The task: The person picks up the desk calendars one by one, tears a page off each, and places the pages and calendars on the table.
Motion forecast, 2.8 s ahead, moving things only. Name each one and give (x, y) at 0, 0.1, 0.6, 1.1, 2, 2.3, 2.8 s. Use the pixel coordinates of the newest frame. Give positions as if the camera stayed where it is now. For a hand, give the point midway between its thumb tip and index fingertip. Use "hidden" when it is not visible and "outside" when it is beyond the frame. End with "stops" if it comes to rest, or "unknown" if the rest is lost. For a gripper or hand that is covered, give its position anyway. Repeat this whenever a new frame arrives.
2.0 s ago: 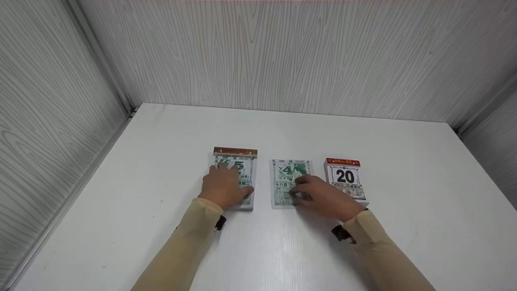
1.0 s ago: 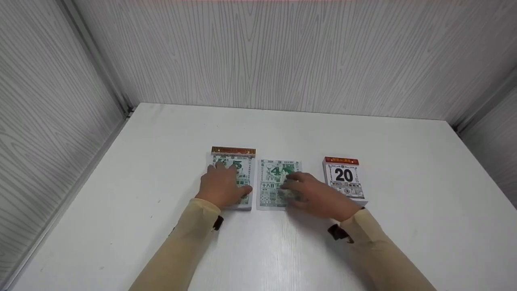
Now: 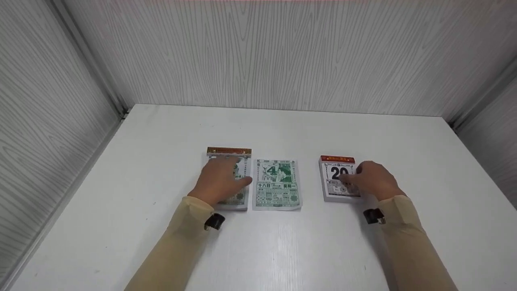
small red-topped tear-off calendar: (340, 178) (340, 178) (339, 177) (337, 176) (329, 169) (329, 162) (328, 146)
white calendar page numbered 20: (341, 179) (341, 179) (340, 178) (338, 177) (330, 171) (330, 164) (328, 150)
left hand: (243, 166) (254, 163) (267, 164) stops
right hand: (344, 175) (344, 175) (345, 175) (341, 171) (339, 154) (341, 148) (341, 135)

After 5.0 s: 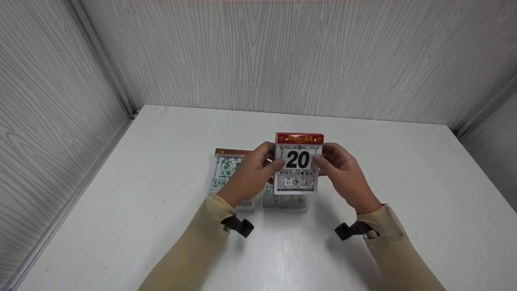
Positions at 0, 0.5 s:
left hand: (282, 153) (285, 141)

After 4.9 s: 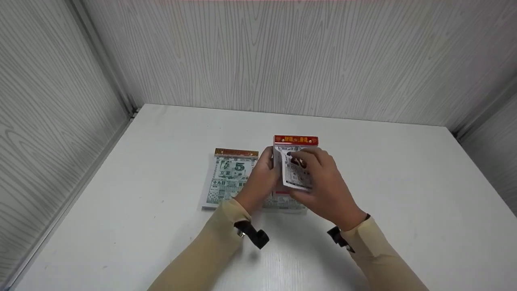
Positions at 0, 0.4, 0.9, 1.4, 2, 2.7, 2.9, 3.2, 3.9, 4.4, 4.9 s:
small red-topped tear-off calendar: (294, 166) (294, 168) (296, 168) (298, 169) (302, 170) (303, 170) (305, 172) (303, 172) (303, 172) (305, 173) (308, 174)
white calendar page numbered 20: (296, 168) (302, 162) (306, 155) (309, 154) (314, 153) (310, 156) (307, 162) (307, 162) (307, 161) (313, 157) (317, 157)
left hand: (284, 145) (285, 147) (285, 146) (284, 144) (289, 153) (288, 152) (287, 153) (286, 154) (287, 154) (291, 155) (294, 157)
right hand: (287, 167) (295, 158) (304, 156) (309, 155) (314, 150) (308, 155) (302, 159) (302, 164) (300, 160) (311, 151) (317, 149)

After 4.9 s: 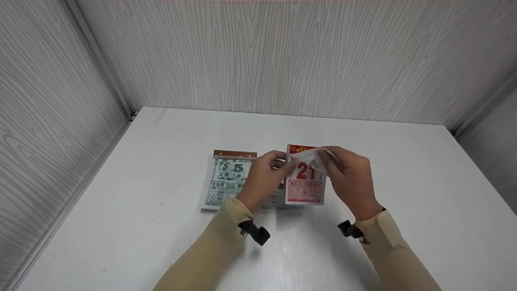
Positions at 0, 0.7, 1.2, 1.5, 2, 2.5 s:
white calendar page numbered 20: (315, 157) (319, 158) (320, 158) (321, 159) (335, 157) (363, 152)
right hand: (315, 149) (322, 145) (324, 144) (326, 143) (341, 135) (373, 132)

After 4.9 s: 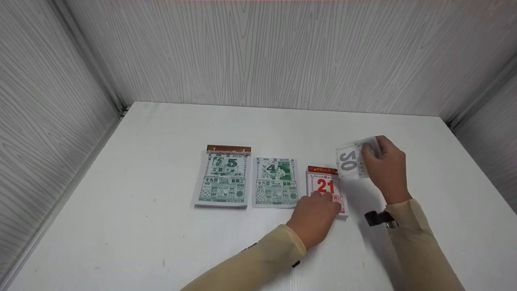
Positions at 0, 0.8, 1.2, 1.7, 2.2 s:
small red-topped tear-off calendar: (326, 190) (320, 176) stops
white calendar page numbered 20: (356, 158) (356, 166) (362, 153) (354, 177) (354, 179)
left hand: (333, 213) (325, 197) stops
right hand: (362, 139) (360, 146) (364, 140) (342, 177) (344, 177)

